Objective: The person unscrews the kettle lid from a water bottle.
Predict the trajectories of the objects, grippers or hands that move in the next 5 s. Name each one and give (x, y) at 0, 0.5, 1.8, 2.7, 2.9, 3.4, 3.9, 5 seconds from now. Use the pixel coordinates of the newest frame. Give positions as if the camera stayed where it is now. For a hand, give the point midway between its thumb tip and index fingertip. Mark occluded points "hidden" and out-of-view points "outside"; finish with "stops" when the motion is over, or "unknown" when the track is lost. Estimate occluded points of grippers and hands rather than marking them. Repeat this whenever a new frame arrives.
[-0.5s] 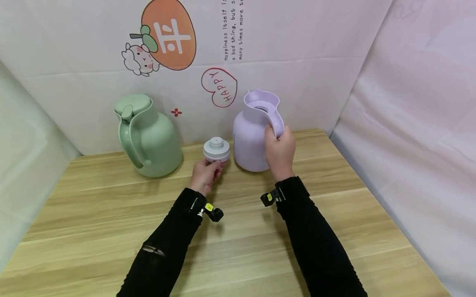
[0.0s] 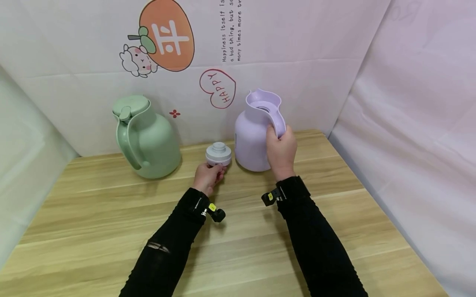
left hand: (227, 165) (228, 167) (227, 169) (227, 170) (226, 170) (226, 170) (224, 169) (193, 165)

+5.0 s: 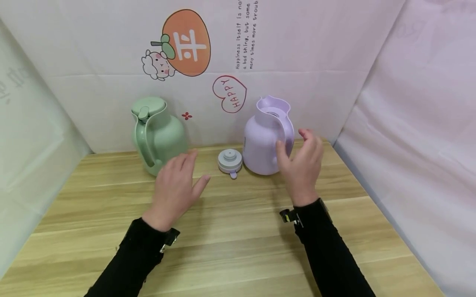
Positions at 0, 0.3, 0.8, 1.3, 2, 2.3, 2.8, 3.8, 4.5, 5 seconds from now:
left hand: (207, 164) (204, 175) (203, 182) (199, 178) (181, 166) (157, 159) (119, 144) (124, 142) (130, 136) (132, 136)
right hand: (293, 137) (257, 160) (237, 175) (237, 176) (234, 179) (233, 178) (219, 166) (195, 141) (190, 133) (187, 130)

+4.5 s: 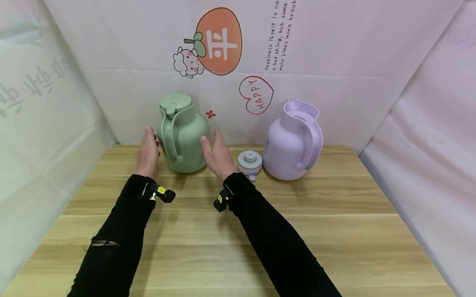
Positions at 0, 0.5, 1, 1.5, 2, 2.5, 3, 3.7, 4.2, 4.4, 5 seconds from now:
green thermos jug: (184, 136) (184, 136) (183, 136) (183, 137) (184, 138) (186, 141) (187, 145) (189, 148) (190, 152) (190, 153) (192, 156)
green jug lid: (176, 102) (176, 102) (176, 102) (176, 102) (177, 104) (178, 107) (180, 110) (182, 114) (184, 117) (185, 117) (187, 121)
left hand: (157, 131) (159, 132) (161, 131) (165, 129) (164, 131) (166, 134) (167, 136) (168, 140) (167, 141) (168, 142) (170, 144)
right hand: (214, 132) (212, 129) (209, 127) (208, 126) (208, 127) (208, 130) (211, 133) (213, 137) (214, 140) (214, 141) (219, 144)

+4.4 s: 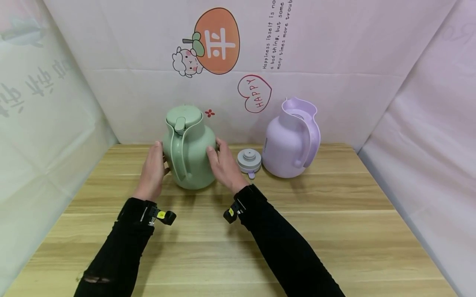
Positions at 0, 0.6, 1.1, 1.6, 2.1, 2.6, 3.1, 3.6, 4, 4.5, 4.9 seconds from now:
green thermos jug: (190, 151) (191, 154) (193, 156) (195, 159) (198, 162) (200, 165) (201, 166) (204, 169) (205, 171) stops
green jug lid: (184, 116) (186, 119) (188, 121) (190, 124) (193, 127) (195, 129) (197, 131) (199, 133) (201, 134) stops
left hand: (168, 140) (169, 143) (171, 145) (175, 149) (176, 152) (177, 154) (177, 156) (179, 159) (180, 161) stops
right hand: (213, 140) (218, 142) (221, 145) (222, 148) (226, 152) (227, 153) (231, 156) (234, 158) (236, 160) stops

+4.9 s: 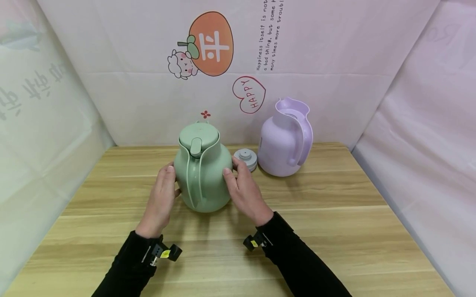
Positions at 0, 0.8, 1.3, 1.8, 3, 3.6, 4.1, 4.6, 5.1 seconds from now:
right hand: (233, 160) (236, 162) (238, 163) (239, 164) (240, 166) (240, 166) (234, 169) (199, 184) (193, 187)

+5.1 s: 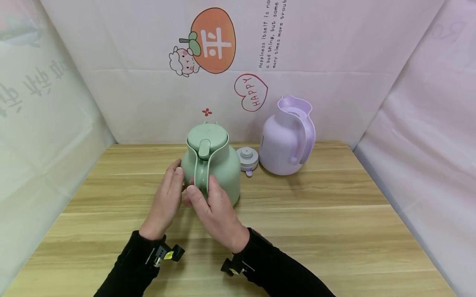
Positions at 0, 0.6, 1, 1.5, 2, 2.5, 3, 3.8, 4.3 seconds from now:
left hand: (186, 163) (187, 162) (182, 142) (211, 133) (222, 142) (223, 143) (224, 142) (226, 142) (228, 142)
right hand: (194, 185) (202, 179) (204, 180) (205, 177) (208, 177) stops

